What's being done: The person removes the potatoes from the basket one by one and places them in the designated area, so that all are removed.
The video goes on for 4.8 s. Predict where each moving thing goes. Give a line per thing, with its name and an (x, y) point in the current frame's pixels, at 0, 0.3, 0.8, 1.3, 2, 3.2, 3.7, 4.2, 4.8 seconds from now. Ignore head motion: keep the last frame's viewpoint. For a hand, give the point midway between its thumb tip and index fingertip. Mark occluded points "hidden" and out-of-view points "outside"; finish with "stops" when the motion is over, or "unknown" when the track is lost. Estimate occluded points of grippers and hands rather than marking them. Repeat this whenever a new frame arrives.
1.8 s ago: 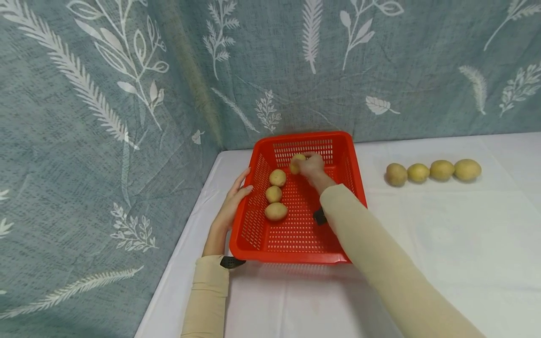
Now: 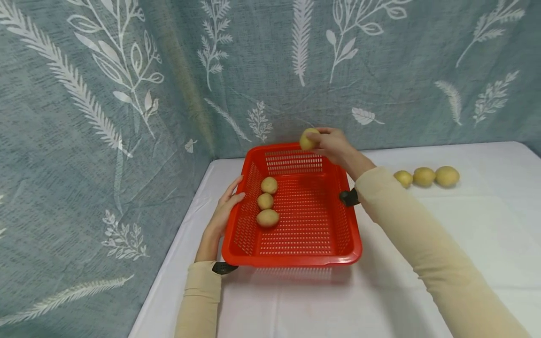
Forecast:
yellow potato: (309, 140) (322, 138) (340, 139) (361, 145) (380, 168) (388, 201) (388, 206) stops
right hand: (299, 132) (311, 131) (329, 132) (350, 137) (367, 160) (374, 192) (371, 196) (371, 197) (375, 192)

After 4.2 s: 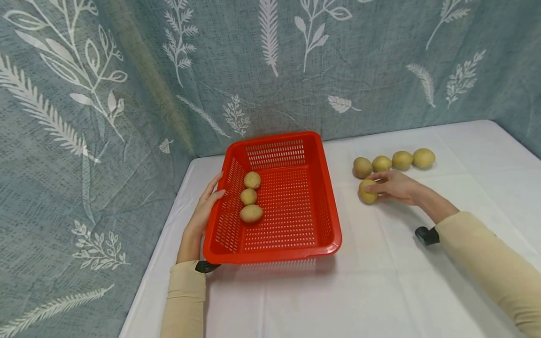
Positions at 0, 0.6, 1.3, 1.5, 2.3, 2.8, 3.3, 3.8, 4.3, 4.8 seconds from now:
right hand: (351, 184) (355, 179) (360, 174) (365, 169) (381, 143) (376, 124) (371, 116) (356, 110) (333, 107) (312, 110)

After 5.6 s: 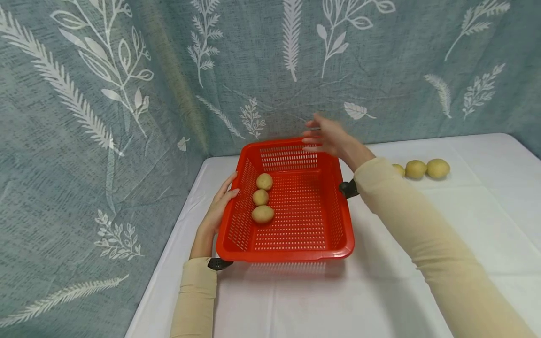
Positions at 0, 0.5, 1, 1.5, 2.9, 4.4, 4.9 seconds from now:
right hand: (297, 122) (278, 132) (271, 141) (265, 148) (258, 169) (254, 183) (250, 182)

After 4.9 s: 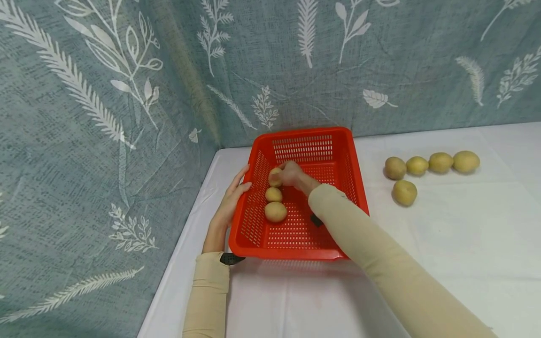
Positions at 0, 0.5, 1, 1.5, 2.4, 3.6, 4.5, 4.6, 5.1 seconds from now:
pale yellow potato: (276, 177) (276, 176) (284, 163) (284, 155) (276, 148) (322, 126) (384, 135) (394, 139) (418, 159)
right hand: (262, 175) (264, 171) (271, 158) (272, 151) (267, 144) (310, 121) (369, 130) (378, 135) (405, 151)

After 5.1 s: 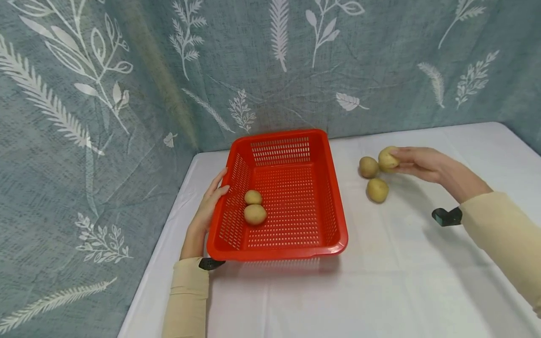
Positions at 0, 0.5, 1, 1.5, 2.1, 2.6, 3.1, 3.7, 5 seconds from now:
pale yellow potato: (388, 159) (394, 176) (398, 184) stops
right hand: (376, 152) (383, 168) (383, 177) (384, 178) (385, 177) (383, 177) (380, 178) (389, 172) (397, 141)

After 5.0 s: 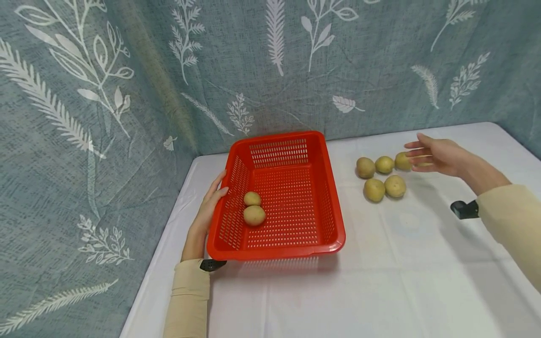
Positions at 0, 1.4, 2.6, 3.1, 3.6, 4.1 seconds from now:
right hand: (392, 142) (385, 132) (348, 123) (328, 119) (302, 124) (278, 133)

